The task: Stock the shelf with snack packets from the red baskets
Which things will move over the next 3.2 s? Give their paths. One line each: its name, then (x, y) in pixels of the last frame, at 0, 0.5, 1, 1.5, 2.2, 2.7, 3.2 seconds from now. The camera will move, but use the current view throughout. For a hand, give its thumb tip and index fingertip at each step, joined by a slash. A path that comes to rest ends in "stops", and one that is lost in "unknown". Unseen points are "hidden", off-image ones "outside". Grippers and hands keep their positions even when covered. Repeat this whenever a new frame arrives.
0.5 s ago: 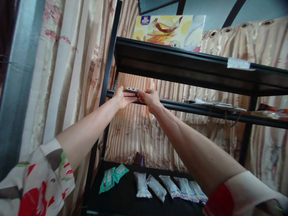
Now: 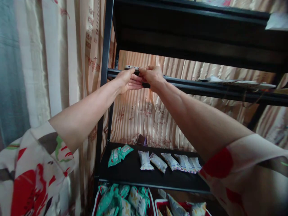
left hand: (133, 68)/(142, 74) (129, 82)/(137, 93) (115, 151)/(121, 163) outside outside outside outside
right hand: (140, 64)/(142, 73) (147, 66)/(138, 77) (151, 210)/(151, 214) outside unknown

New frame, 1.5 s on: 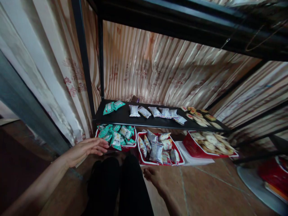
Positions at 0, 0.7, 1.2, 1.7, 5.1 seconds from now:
left hand: (102, 140)/(107, 144) (97, 187)/(104, 182) (103, 181)/(106, 175) (105, 158)/(108, 156) (114, 111)/(114, 106)
right hand: (144, 170)/(146, 176) (158, 206)/(158, 210) (162, 208)/(163, 213) (162, 194)/(160, 199) (149, 123)/(149, 126)

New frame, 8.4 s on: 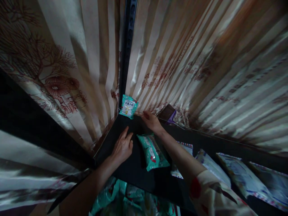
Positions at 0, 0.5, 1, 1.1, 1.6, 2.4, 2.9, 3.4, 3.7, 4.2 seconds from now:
teal snack packet: (152, 152) (151, 153) (151, 148) (148, 145) (132, 133) (128, 113) (126, 112) stops
left hand: (130, 141)/(134, 133) (142, 159)/(148, 145) (140, 145)/(142, 139) (136, 140)/(137, 136) (122, 128)/(125, 134) (126, 128)/(125, 120) (125, 129)/(124, 121) (127, 131)/(126, 125) (133, 152)/(139, 149) outside
right hand: (142, 117)/(142, 112) (158, 150)/(154, 143) (157, 140)/(149, 143) (156, 135)/(147, 141) (135, 144)/(133, 137) (128, 121)/(129, 119) (127, 119)/(128, 119) (133, 126)/(136, 120) (150, 175)/(146, 161) outside

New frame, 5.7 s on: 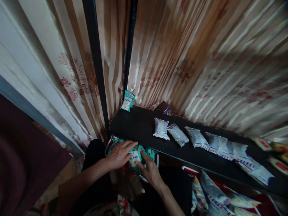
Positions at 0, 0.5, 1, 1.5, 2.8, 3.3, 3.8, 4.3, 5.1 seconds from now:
teal snack packet: (135, 157) (134, 121) (127, 106) (125, 103) stops
teal snack packet: hidden hidden hidden hidden (142, 154) (143, 159) (145, 154) (137, 139) (124, 114)
left hand: (130, 154)/(139, 144) (128, 135)/(131, 124) (126, 119)/(126, 113) (124, 117)/(124, 111) (130, 163)/(137, 161) (133, 164)/(140, 158) (138, 158)/(143, 148) (132, 144)/(130, 136) (121, 125)/(120, 117)
right hand: (137, 161)/(138, 151) (136, 126)/(135, 125) (128, 110)/(128, 111) (126, 108)/(128, 107) (146, 156)/(150, 153) (150, 164)/(150, 155) (155, 158)/(149, 147) (143, 136)/(146, 130) (124, 119)/(125, 117)

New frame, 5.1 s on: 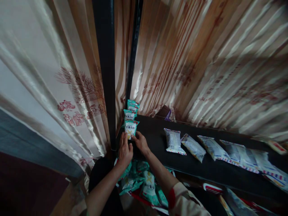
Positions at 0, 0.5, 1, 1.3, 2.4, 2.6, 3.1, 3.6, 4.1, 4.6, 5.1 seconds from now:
teal snack packet: (130, 129) (128, 125) (126, 127) (126, 127) (126, 127) (126, 127) (126, 127) (126, 127) (126, 127) (130, 124) (130, 122)
teal snack packet: hidden hidden hidden hidden (146, 195) (146, 189) (146, 187) (146, 169) (152, 152) (149, 130) (145, 124)
left hand: (129, 144)/(126, 133) (128, 141)/(127, 131) (128, 143)/(126, 132) (128, 167)/(131, 158) (142, 212)/(139, 192) (139, 195)/(137, 182) (136, 192)/(138, 177) (138, 179)/(139, 165) (138, 155)/(134, 143) (134, 127)/(122, 118) (132, 126)/(122, 118)

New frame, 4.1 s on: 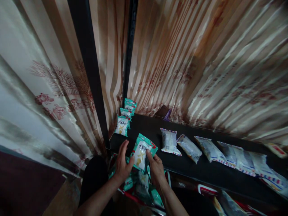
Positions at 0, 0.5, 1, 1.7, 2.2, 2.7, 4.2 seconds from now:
teal snack packet: (126, 113) (126, 113) (126, 113) (125, 115) (125, 124) (125, 123) (124, 120)
teal snack packet: (143, 152) (143, 129) (140, 123) (137, 119) (138, 119) (128, 112) (126, 111)
left hand: (130, 155)/(127, 142) (129, 126)/(117, 117) (128, 125)/(117, 116) (130, 113)/(125, 108) (127, 122)/(123, 117) (126, 123)/(123, 118) (119, 122)/(119, 115)
right hand: (146, 151)/(144, 151) (146, 130)/(144, 132) (143, 123)/(141, 125) (140, 119)/(139, 122) (141, 118)/(139, 120) (130, 114)/(131, 117) (131, 124)/(132, 122)

